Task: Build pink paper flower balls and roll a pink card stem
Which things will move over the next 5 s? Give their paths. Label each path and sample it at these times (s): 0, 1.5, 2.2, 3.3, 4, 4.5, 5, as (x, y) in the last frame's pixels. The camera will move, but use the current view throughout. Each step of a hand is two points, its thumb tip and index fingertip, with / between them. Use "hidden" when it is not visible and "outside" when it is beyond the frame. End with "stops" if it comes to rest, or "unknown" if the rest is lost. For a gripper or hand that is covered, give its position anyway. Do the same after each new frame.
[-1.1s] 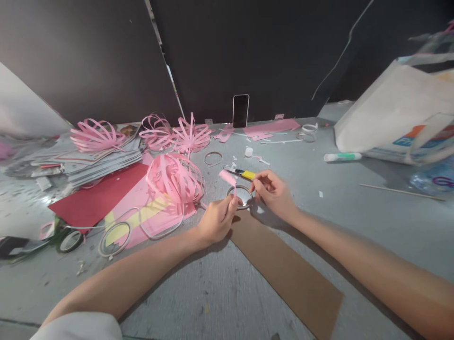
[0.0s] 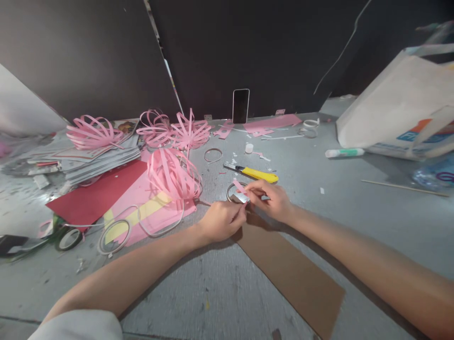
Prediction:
small pink paper strip: (239, 188) (238, 203) (239, 203) (237, 203) (237, 204) (237, 204) (239, 211)
left hand: (243, 209)/(241, 222) (235, 192)/(240, 194) (238, 193)/(238, 197) (238, 193)/(238, 195) (237, 193)/(238, 195) (237, 192)/(237, 196) (243, 197)/(241, 201)
right hand: (247, 195)/(245, 193) (244, 202)/(243, 203) (242, 206)/(242, 207) (242, 206)/(241, 208) (241, 206)/(240, 207) (241, 206)/(240, 207) (250, 188)/(249, 189)

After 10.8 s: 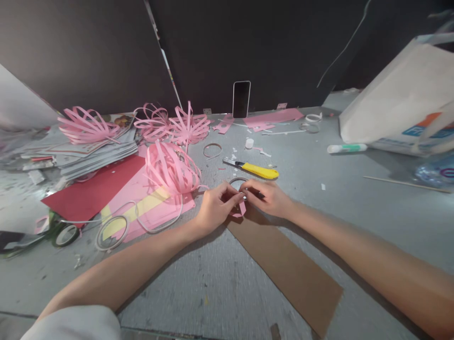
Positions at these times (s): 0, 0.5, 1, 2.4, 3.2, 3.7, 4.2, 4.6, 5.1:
right hand: (243, 194)/(241, 194) (241, 198)/(244, 202) (242, 196)/(248, 203) (241, 195)/(246, 200) (241, 195)/(248, 202) (240, 195)/(250, 204) (242, 192)/(245, 199) (243, 188)/(243, 193) (242, 190)/(241, 191)

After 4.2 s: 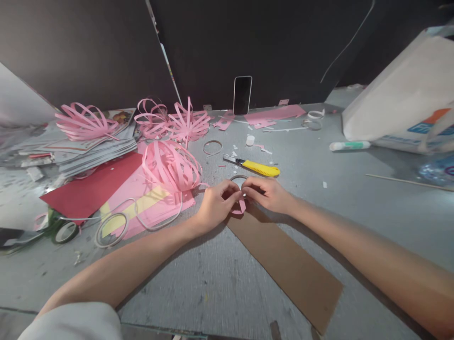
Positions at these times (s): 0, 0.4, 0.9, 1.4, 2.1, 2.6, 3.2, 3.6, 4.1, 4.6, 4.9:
small pink paper strip: (242, 205) (241, 203) (239, 201) (237, 196) (226, 186) (228, 186) stops
left hand: (243, 192)/(239, 196) (240, 189)/(240, 194) (241, 187)/(236, 195) (238, 192)/(237, 193) (224, 177)/(218, 179) (226, 178)/(219, 179) (225, 178)/(220, 179) (227, 178)/(221, 180) (228, 177)/(222, 179) (230, 179)/(227, 182) (227, 178)/(225, 182)
right hand: (243, 190)/(245, 197) (244, 185)/(243, 191) (243, 188)/(242, 189) (243, 191)/(240, 189) (241, 187)/(241, 188) (242, 191)/(245, 194) (244, 183)/(247, 191) (254, 174)/(251, 169) (243, 186)/(242, 184) (241, 193)/(243, 193) (245, 184)/(239, 179)

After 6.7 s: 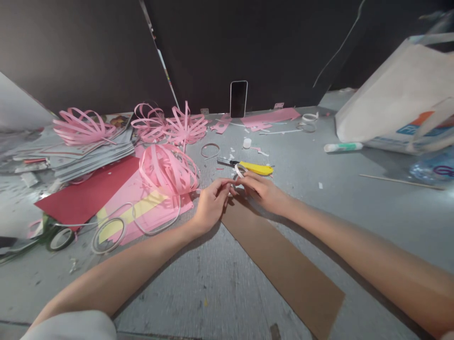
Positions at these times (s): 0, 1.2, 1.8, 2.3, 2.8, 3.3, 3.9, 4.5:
left hand: (230, 184)/(236, 183) (232, 183)/(235, 187) (235, 185)/(236, 194) (235, 189)/(238, 194) (236, 189)/(238, 196) (236, 189)/(242, 196) (238, 188)/(243, 193) (235, 189)/(240, 192)

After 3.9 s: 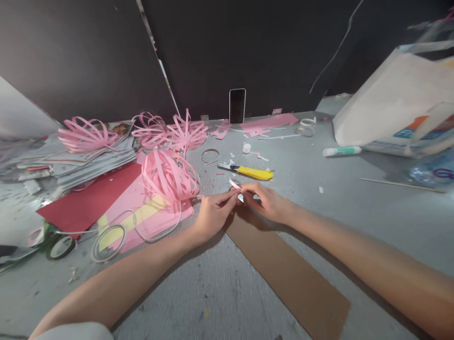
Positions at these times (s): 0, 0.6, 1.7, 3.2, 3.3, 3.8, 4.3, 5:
thin white tape roll: (236, 190) (236, 191) (233, 201) (230, 191) (229, 189) (228, 193) stops
yellow utility knife: (249, 172) (249, 172) (249, 172) (266, 167) (269, 179) (260, 195) stops
left hand: (239, 193)/(244, 198) (236, 194)/(241, 197) (233, 190)/(235, 193) (234, 186)/(237, 190) (233, 186)/(236, 190) stops
right hand: (245, 199)/(239, 194) (245, 199)/(235, 193) (246, 199)/(235, 196) (267, 175)/(266, 181) (273, 187)/(268, 184) (268, 203)/(257, 191) stops

